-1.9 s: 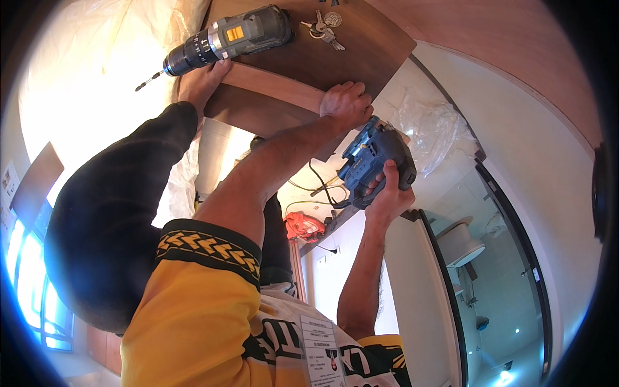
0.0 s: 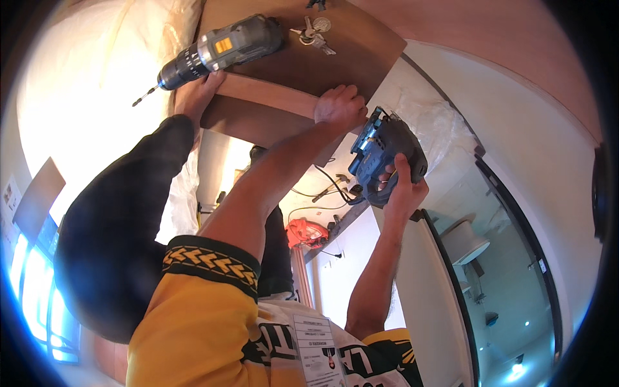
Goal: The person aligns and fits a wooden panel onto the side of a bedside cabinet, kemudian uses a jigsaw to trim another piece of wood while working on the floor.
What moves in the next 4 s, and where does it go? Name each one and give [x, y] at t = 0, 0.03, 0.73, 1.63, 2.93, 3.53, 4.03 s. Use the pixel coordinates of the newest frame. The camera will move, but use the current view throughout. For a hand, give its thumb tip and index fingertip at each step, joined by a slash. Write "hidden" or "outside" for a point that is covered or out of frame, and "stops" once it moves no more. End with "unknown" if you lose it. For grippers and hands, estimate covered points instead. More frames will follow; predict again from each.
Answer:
blue jigsaw: [387, 157] [390, 159] [348, 232] [339, 149] [359, 177] hidden hidden
light wooden strip: [290, 101] [290, 100] [288, 89] [322, 95] [289, 138] [276, 270] [299, 273]
cordless drill: [221, 50] [221, 50] [221, 50] [221, 50] [221, 50] [237, 18] [230, 229]
left hand: [362, 107]/[356, 108] [361, 107]/[356, 108] [354, 84]/[340, 80] [353, 76]/[336, 76] [310, 156]/[310, 126] [277, 267]/[279, 260] [299, 271]/[301, 266]
right hand: [400, 156]/[396, 162] [401, 158]/[397, 163] [350, 239]/[346, 233] [320, 155]/[324, 150] [397, 130]/[413, 120] [267, 8]/outside [243, 227]/[230, 219]

